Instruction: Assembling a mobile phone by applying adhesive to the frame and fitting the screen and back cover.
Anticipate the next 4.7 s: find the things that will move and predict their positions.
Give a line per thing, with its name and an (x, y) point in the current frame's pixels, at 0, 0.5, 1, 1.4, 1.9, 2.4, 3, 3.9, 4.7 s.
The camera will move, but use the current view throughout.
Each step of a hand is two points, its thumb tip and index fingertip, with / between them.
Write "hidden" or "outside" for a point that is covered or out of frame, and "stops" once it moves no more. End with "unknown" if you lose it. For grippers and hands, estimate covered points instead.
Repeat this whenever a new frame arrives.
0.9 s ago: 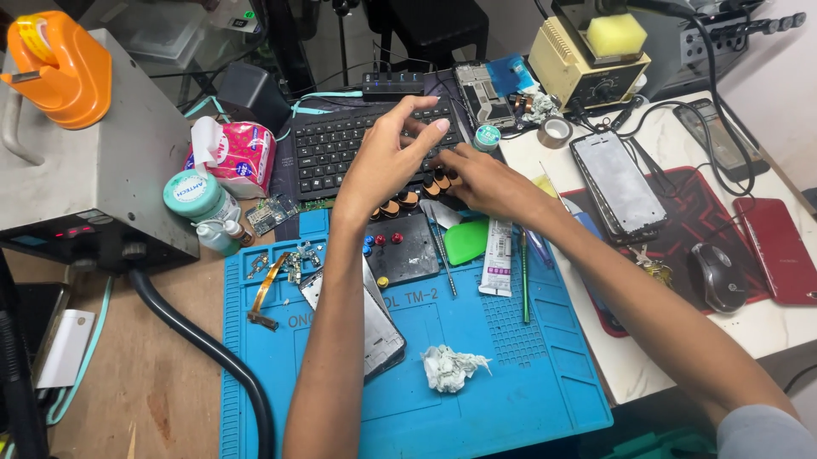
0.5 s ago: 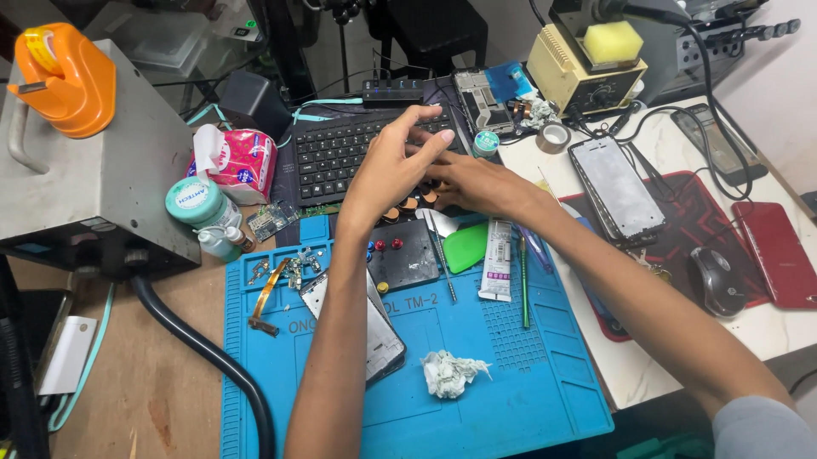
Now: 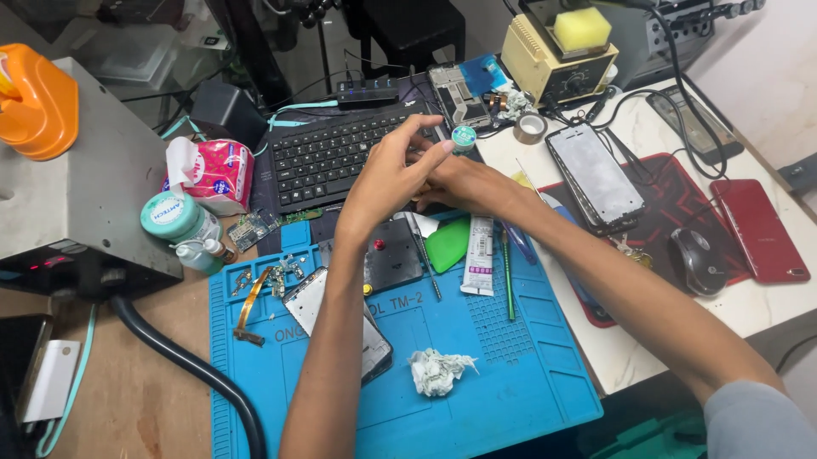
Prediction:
bunch of small black and orange clamps: (458, 159) (499, 129) stops
bunch of small black and orange clamps: (373, 210) (373, 210) (373, 210) (373, 210) (373, 210) (358, 214) (363, 212) (509, 142) (518, 140)
left hand: (454, 144)/(445, 115) (449, 143)/(441, 114) (447, 144)/(438, 115) (428, 139)/(418, 110) (353, 178)/(351, 177) (342, 211)/(342, 198) (353, 219)/(351, 209) (494, 164)/(494, 153) (502, 155)/(500, 139)
right hand: (411, 205)/(408, 186) (492, 152)/(486, 129) (494, 156)/(483, 131) (494, 155)/(487, 110) (400, 188)/(391, 172) (376, 232)/(369, 201) (372, 223)/(365, 206) (511, 147)/(524, 138) (509, 149)/(519, 138)

